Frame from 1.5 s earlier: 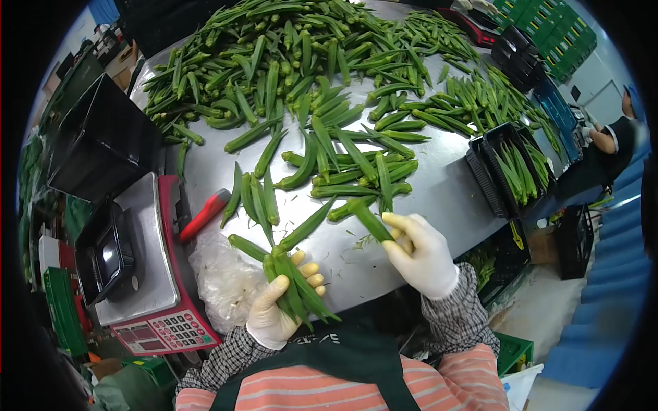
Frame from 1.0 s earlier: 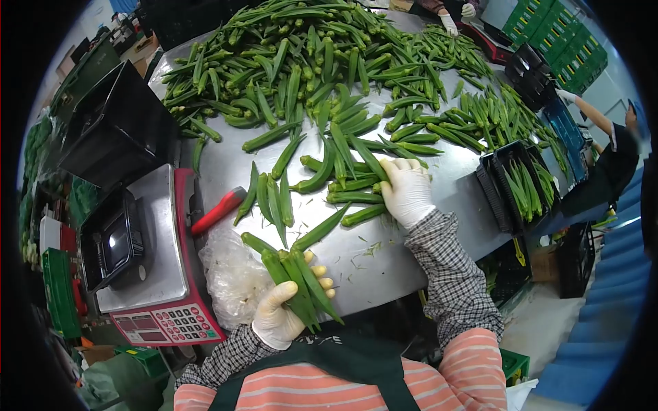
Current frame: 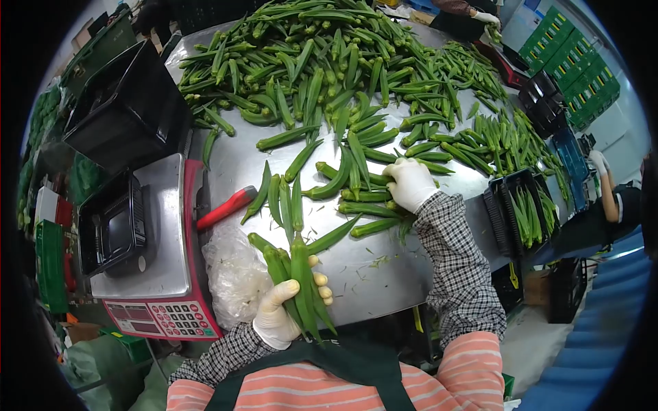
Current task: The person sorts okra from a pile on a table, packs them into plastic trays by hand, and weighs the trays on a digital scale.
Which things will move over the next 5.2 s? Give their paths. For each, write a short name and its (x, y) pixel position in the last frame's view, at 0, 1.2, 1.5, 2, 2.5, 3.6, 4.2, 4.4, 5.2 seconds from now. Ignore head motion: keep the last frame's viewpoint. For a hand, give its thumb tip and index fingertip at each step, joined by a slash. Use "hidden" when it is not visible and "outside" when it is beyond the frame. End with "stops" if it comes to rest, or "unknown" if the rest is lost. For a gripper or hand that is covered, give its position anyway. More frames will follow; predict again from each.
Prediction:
bunch of okra pods: (298, 288) (290, 278) (289, 280) (280, 273) (53, 231) (118, 220) stops
pair of okra pods: hidden (357, 142) (368, 167) hidden hidden hidden hidden hidden hidden
left hand: (293, 285)/(312, 259) (282, 286)/(300, 258) (278, 293)/(299, 256) (285, 311)/(275, 262) (62, 268)/(39, 227) (62, 262)/(54, 235) (48, 207)/(53, 202) (58, 193)/(61, 186) (98, 271)/(92, 249)
right hand: (392, 185)/(388, 175) (362, 157)/(366, 144) (375, 182)/(360, 165) (273, 337)/(288, 254) (75, 312)/(58, 227) (312, 215)/(305, 192) (317, 217)/(316, 192) (254, 213)/(248, 189) (89, 173)/(84, 158)

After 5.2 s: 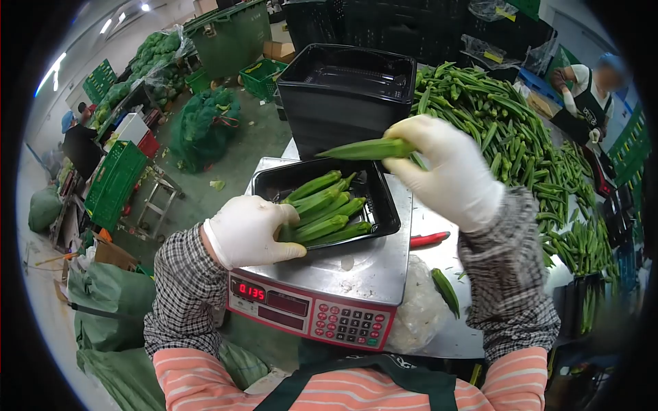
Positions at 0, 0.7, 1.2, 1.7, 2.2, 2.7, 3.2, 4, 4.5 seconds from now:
thick okra pod: (445, 291) (445, 291) (481, 283) (484, 320) hidden hidden hidden hidden hidden
okra pod: hidden (537, 285) (537, 285) (537, 285) (537, 285) (513, 306) (487, 330) (491, 323) (482, 319)
okra pod: hidden hidden hidden hidden (530, 285) (530, 285) (546, 322) hidden hidden
okra pod: hidden hidden hidden hidden hidden (538, 277) (538, 277) (538, 315) (482, 313)
left hand: (299, 251)/(288, 222) (284, 199)/(295, 174) (443, 351)/(454, 340) (473, 313)/(478, 306) (491, 316)/(492, 317) (495, 313)/(498, 312) (486, 310)/(493, 312) (494, 307)/(498, 304) (486, 305)/(489, 299)
right hand: (397, 160)/(394, 141) (471, 241)/(471, 227) (473, 296)/(478, 279) (495, 317)/(493, 305) (542, 349)/(548, 337) (519, 323)/(521, 310) (553, 327)/(553, 320) (546, 313)/(541, 307) (522, 247)/(522, 240)

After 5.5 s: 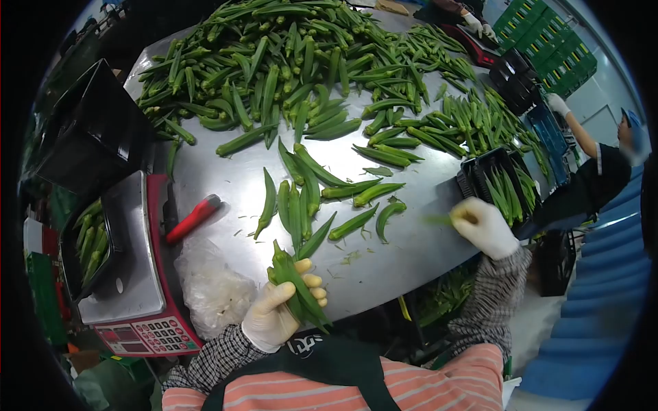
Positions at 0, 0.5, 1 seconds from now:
okra pod: (294, 282) (277, 289) (269, 298)
okra pod: (377, 192) (364, 194) (286, 284)
left hand: (286, 287)/(306, 264) (258, 292)/(297, 260) (261, 291)/(292, 266)
right hand: (456, 222)/(456, 216) (385, 189)/(382, 182) (322, 275)/(310, 262)

